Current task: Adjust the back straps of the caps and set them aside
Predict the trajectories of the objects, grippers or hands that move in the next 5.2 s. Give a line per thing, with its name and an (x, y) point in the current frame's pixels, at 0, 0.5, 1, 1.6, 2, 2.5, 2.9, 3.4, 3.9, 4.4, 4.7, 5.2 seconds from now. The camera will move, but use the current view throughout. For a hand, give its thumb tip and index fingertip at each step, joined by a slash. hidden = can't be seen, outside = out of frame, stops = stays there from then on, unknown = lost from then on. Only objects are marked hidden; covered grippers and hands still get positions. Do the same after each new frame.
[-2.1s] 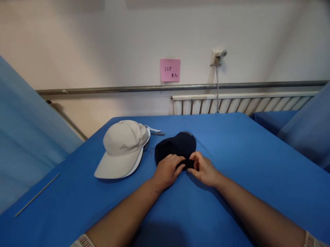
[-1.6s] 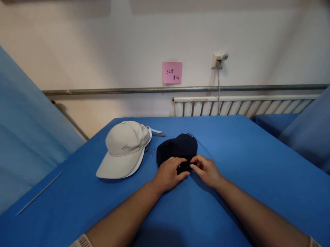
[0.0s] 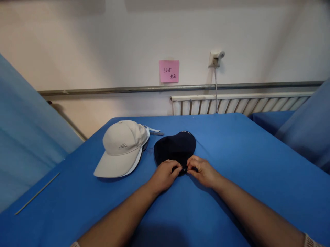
left hand: (181, 169)/(184, 171) (182, 166)/(182, 166) (182, 169)/(180, 168) (183, 170)/(182, 165) (181, 166)/(178, 165) (178, 166)/(176, 165) (178, 169)/(177, 167) (181, 166)/(177, 167) (182, 165)/(180, 166) (180, 167)/(182, 160) (180, 166)/(185, 160) (179, 165)/(183, 163)
right hand: (189, 171)/(189, 173) (188, 171)/(188, 172) (189, 171)/(188, 172) (188, 171)/(188, 172) (189, 170)/(187, 171) (189, 171)/(187, 172) (188, 171)/(185, 173) (188, 172)/(185, 173) (189, 170)/(186, 169) (192, 164)/(189, 162) (192, 163)/(188, 159) (190, 167)/(184, 163)

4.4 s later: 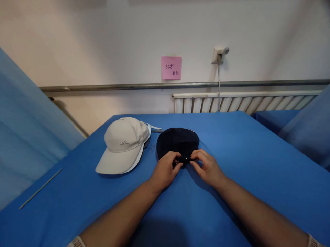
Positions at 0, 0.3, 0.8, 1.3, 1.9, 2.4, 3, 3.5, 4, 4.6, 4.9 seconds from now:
left hand: (182, 165)/(184, 158) (182, 163)/(187, 158) (181, 163)/(184, 161) (182, 164)/(184, 164) (187, 169)/(189, 167) (187, 164)/(184, 163) (187, 165)/(185, 162) (185, 163)/(184, 161) (180, 159)/(180, 156) (182, 162)/(181, 160) (182, 162)/(181, 160)
right hand: (194, 162)/(191, 160) (194, 161)/(190, 157) (192, 165)/(186, 160) (190, 162)/(188, 164) (192, 160)/(191, 162) (192, 158)/(193, 159) (192, 161)/(193, 165) (193, 163)/(193, 161) (196, 165)/(194, 164) (196, 170)/(193, 170) (191, 167)/(186, 164)

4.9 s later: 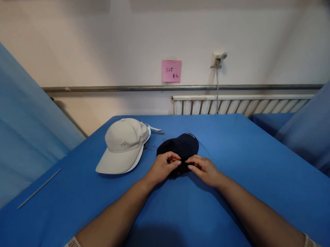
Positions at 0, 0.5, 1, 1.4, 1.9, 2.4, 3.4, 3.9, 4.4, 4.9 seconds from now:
left hand: (181, 163)/(180, 160) (182, 169)/(182, 163) (178, 165)/(180, 165) (176, 166)/(181, 165) (182, 173)/(187, 168) (180, 174)/(182, 174) (180, 174)/(180, 175) (176, 162)/(179, 159) (173, 162)/(174, 163) (176, 155)/(176, 157)
right hand: (190, 167)/(185, 164) (191, 172)/(192, 170) (191, 168)/(191, 166) (197, 163)/(192, 155) (208, 158)/(200, 153) (203, 166)/(197, 169) (197, 164)/(197, 163) (195, 160)/(196, 163) (194, 163)/(198, 165) (199, 150)/(200, 155)

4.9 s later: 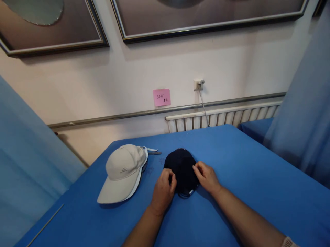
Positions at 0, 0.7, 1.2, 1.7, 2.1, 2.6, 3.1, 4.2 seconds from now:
dark navy cap: (181, 171) (180, 169) (183, 170) (183, 172) (183, 176) (183, 177) (185, 178) (172, 177)
left hand: (173, 176)/(174, 177) (172, 177)/(173, 178) (170, 175)/(170, 172) (167, 174)/(168, 176) (168, 181)/(169, 182) (168, 181)/(170, 182) (169, 179)/(170, 181) (152, 170)/(155, 168)
right hand: (194, 168)/(195, 172) (190, 178)/(192, 180) (196, 173)/(198, 177) (200, 172)/(200, 177) (196, 173)/(195, 172) (187, 169)/(186, 167) (202, 161)/(202, 159) (181, 154)/(184, 155)

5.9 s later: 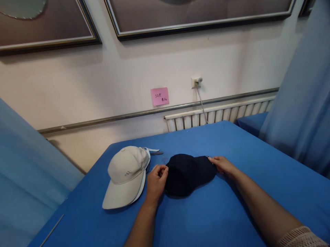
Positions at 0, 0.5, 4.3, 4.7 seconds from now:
dark navy cap: (188, 174) (189, 160) (228, 128) (228, 128)
left hand: (168, 169)/(168, 171) (166, 167)/(165, 167) (164, 170)/(163, 167) (108, 211)/(99, 214)
right hand: (208, 158)/(213, 164) (212, 157)/(216, 160) (200, 172)/(199, 167) (197, 175)/(194, 173)

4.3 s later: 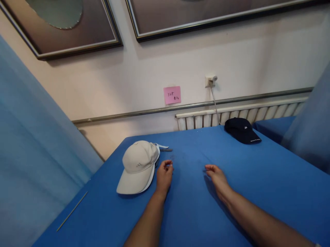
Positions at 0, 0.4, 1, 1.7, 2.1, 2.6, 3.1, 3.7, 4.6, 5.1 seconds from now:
beige cap: (138, 165) (138, 165) (140, 157) (196, 165) (202, 163) (195, 161) (192, 161) (192, 159) (189, 157) (189, 157)
left hand: (171, 165)/(171, 163) (121, 194)/(115, 195) (131, 175)/(128, 175) (173, 155)/(173, 156) (183, 154)/(178, 150) (181, 157)/(181, 154) (189, 171)/(189, 168) (188, 172)/(191, 162) (196, 182)/(197, 181) (195, 179)/(195, 179)
right hand: (208, 172)/(207, 167) (204, 175)/(202, 173) (203, 173)/(201, 171) (219, 151)/(214, 155) (219, 154)/(220, 154) (215, 161)/(215, 160) (210, 173)/(211, 171) (209, 177)/(206, 176) (203, 181)/(198, 176) (203, 181)/(200, 177)

